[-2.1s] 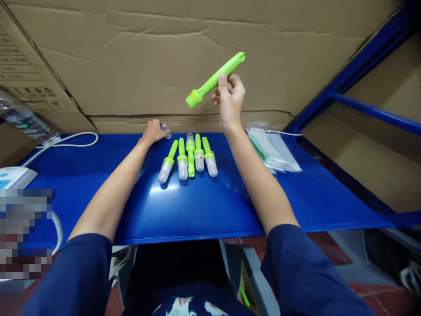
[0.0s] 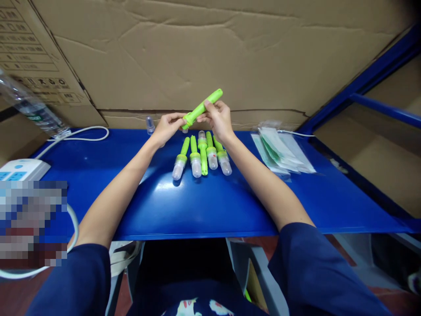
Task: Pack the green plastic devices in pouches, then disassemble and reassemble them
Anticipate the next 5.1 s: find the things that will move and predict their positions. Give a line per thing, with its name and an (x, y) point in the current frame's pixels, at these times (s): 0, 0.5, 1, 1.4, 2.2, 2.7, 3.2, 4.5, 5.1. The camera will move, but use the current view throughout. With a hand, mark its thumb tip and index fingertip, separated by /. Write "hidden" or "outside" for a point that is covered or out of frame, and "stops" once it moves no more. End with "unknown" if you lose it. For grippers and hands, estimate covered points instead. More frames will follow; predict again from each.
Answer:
green plastic device body: (203, 108) (196, 115) (201, 116) (196, 116) (194, 112) (235, 120) (240, 137) hidden hidden
green plastic device body: (184, 150) (184, 150) (184, 150) (184, 150) (184, 150) (184, 150) (184, 150) (214, 141) (225, 133)
clear plastic cap: (178, 169) (178, 169) (178, 169) (178, 169) (178, 169) (178, 169) (178, 169) (177, 153) (180, 150)
small white light insert: hidden hidden hidden hidden hidden hidden hidden (185, 149) (191, 140)
yellow rubber ring: (189, 119) (181, 120) (179, 124) (175, 121) (169, 120) (180, 140) stops
yellow rubber ring: hidden hidden hidden hidden hidden hidden hidden (197, 145) (207, 136)
left hand: (187, 121)/(188, 118) (179, 121)/(175, 125) (179, 124)/(177, 127) (175, 117)/(171, 124) (173, 113)/(171, 118) (169, 130)/(173, 127) (184, 135)/(186, 137) (204, 130)/(194, 150) (195, 134)/(195, 139)
right hand: (199, 94)/(206, 102) (188, 110)/(194, 113) (201, 104)/(204, 111) (206, 102)/(200, 110) (207, 100)/(202, 108) (231, 116)/(232, 115) (240, 148)/(236, 147) (228, 137)/(226, 136) (239, 131)/(240, 126)

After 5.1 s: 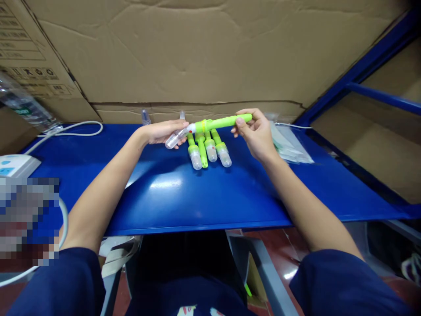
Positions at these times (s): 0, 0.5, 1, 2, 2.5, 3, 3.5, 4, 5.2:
green plastic device body: (222, 123) (230, 118) (229, 121) (221, 128) (222, 128) (214, 133) (213, 137) (207, 139) (250, 128)
clear plastic cap: (176, 140) (168, 121) (174, 113) (158, 115) (153, 119) stops
small white light insert: (187, 131) (173, 128) (174, 125) (176, 118) stops
yellow rubber ring: (204, 126) (207, 123) (205, 128) (201, 135) (200, 135) (191, 137) (190, 141) (182, 128) (170, 139)
left hand: (191, 125)/(191, 131) (172, 122)/(170, 122) (178, 115)/(167, 100) (181, 131)/(182, 117) (175, 128)/(174, 116) (201, 142)/(193, 141) (192, 146)/(189, 150) (180, 132)/(180, 134) (170, 139)/(162, 141)
right hand: (236, 118)/(237, 116) (240, 114)/(242, 111) (236, 119)/(239, 115) (225, 128)/(228, 122) (224, 127)/(228, 121) (225, 130)/(221, 128) (225, 131)/(221, 130) (202, 148)/(216, 144) (248, 133)/(253, 130)

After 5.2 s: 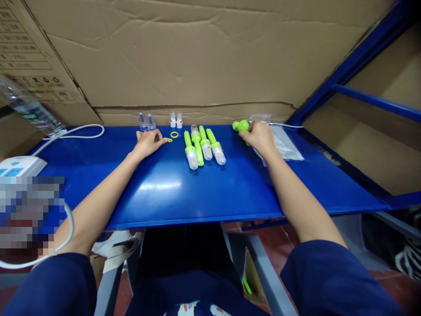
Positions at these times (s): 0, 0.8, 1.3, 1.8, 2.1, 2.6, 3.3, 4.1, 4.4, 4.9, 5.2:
green plastic device body: (189, 143) (188, 142) (217, 132) (205, 132) (218, 118) (217, 126) (215, 130) (205, 137) (204, 140) (202, 132) (202, 132)
clear plastic cap: (193, 160) (185, 157) (189, 145) (171, 134) (171, 136) (164, 118) (157, 127) stops
small white light insert: hidden hidden (198, 140) (181, 133) (179, 131) (167, 125) stops
yellow rubber ring: hidden hidden (205, 137) (189, 132) (201, 119) (199, 129) (198, 133) (190, 143) (190, 145) (186, 133) (185, 134)
left hand: (168, 140)/(161, 142) (187, 151)/(177, 162) (194, 140)/(190, 145) (171, 122)/(175, 136) (171, 127)/(174, 135) (168, 123)/(165, 114) (164, 124)/(153, 113) (195, 147)/(186, 151) (195, 149)/(187, 155) (192, 141)/(189, 127) (189, 139)/(185, 129)
right hand: (241, 133)/(246, 131) (210, 138)/(213, 142) (224, 114)/(219, 127) (214, 128)/(215, 129) (227, 120)/(225, 115) (220, 130)/(216, 123) (216, 132)/(212, 127) (218, 129)/(216, 128) stops

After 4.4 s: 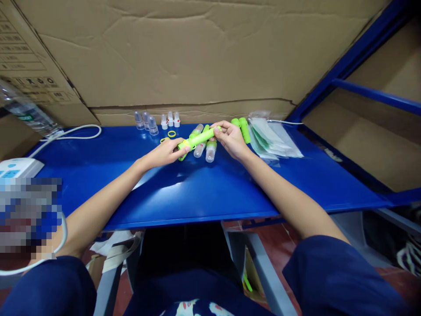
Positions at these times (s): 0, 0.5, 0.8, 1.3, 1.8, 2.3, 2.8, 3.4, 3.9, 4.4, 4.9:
green plastic device body: (199, 139) (197, 131) (197, 131) (194, 139) (195, 141) (204, 138) (242, 112) (227, 126) stops
green plastic device body: (212, 143) (212, 143) (212, 143) (212, 143) (212, 143) (212, 143) (212, 143) (212, 143) (217, 143) (213, 120) (204, 132)
clear plastic cap: (210, 154) (210, 154) (210, 154) (210, 154) (210, 154) (210, 154) (210, 154) (210, 154) (214, 162) (186, 146) (176, 142)
small white light insert: hidden hidden hidden hidden hidden hidden hidden hidden hidden (191, 141) (183, 140)
yellow rubber ring: (186, 145) (181, 132) (181, 133) (179, 143) (187, 146) (190, 146) (170, 132) (162, 132) (162, 134) stops
yellow rubber ring: hidden hidden hidden hidden hidden hidden hidden hidden hidden (203, 130) (194, 136)
left hand: (191, 148)/(184, 154) (188, 140)/(186, 126) (185, 138)/(181, 129) (184, 147)/(176, 142) (186, 138)/(181, 146) (190, 141)/(180, 151) (170, 122)/(167, 133) (165, 139)/(166, 137) (187, 148)/(187, 140) (198, 148)/(191, 144) (183, 148)/(184, 131)
right hand: (213, 129)/(212, 128) (212, 129)/(214, 125) (212, 129)/(213, 127) (210, 132)/(209, 132) (209, 132)/(207, 132) (217, 128)/(217, 126) (251, 103)/(260, 105) (221, 134)/(225, 132) (214, 138)/(214, 139) (212, 112)/(223, 102) (211, 117)/(215, 128)

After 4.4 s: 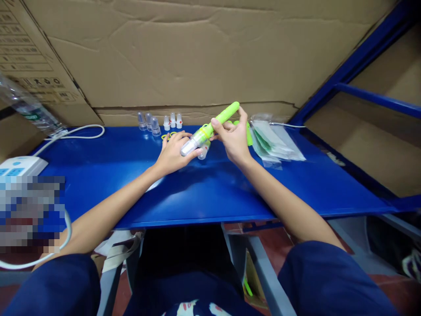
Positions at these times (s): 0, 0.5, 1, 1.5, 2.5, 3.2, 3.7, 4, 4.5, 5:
green plastic device body: (218, 121) (207, 133) (202, 137) (206, 122) (216, 124) (207, 131) (203, 134) (201, 138) (187, 144) (184, 143)
clear plastic cap: (189, 147) (179, 142) (168, 137) (165, 134) (164, 112) (143, 127) stops
small white light insert: (194, 142) (186, 141) (180, 137) (175, 132) (169, 124) stops
yellow rubber ring: (206, 131) (196, 137) (187, 137) (193, 126) (195, 127) (191, 134) (184, 136) (184, 142) (174, 139) (171, 136)
left hand: (201, 149)/(193, 145) (186, 148)/(186, 132) (179, 139)/(178, 132) (173, 133)/(170, 129) (172, 118)/(165, 108) (149, 126)/(133, 109) (190, 143)/(182, 136) (187, 147)/(183, 144) (175, 145)/(174, 140) (169, 139)/(167, 140)
right hand: (215, 114)/(226, 103) (214, 119)/(218, 129) (214, 124)/(214, 135) (218, 124)/(219, 115) (216, 126)/(216, 120) (211, 132)/(211, 126) (211, 132)/(211, 129) (211, 134)/(210, 133) (193, 152)/(203, 148) (188, 151)/(198, 150)

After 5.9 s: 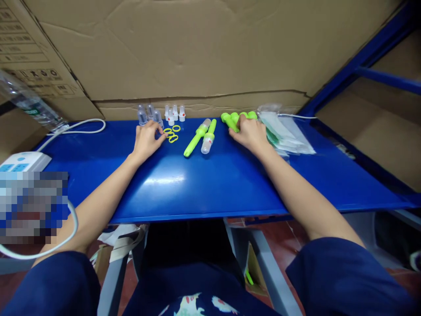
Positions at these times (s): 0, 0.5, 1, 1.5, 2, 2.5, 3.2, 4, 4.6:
green plastic device body: (194, 141) (192, 139) (217, 125) (213, 128) (206, 133) (225, 109) (222, 114) (219, 117) (231, 107)
clear plastic cap: (206, 125) (206, 127) (189, 136) (180, 146) (172, 146) (172, 125) (181, 106) (150, 126) (149, 127)
small white light insert: hidden hidden hidden (186, 142) (180, 143) (180, 119) (184, 120) (192, 120) (198, 119)
left hand: (170, 135)/(164, 137) (191, 144)/(184, 149) (201, 146)/(192, 123) (190, 143)/(183, 156) (179, 133)/(180, 154) (176, 125)/(171, 125) (185, 111)/(180, 107) (152, 128)/(142, 116) (199, 121)/(196, 118)
right hand: (227, 128)/(236, 124) (206, 138)/(200, 126) (202, 132)/(203, 126) (217, 123)/(217, 123) (217, 120)/(218, 125) (240, 108)/(240, 100) (231, 109)/(232, 100) (227, 113)/(229, 108) (242, 104)/(243, 93)

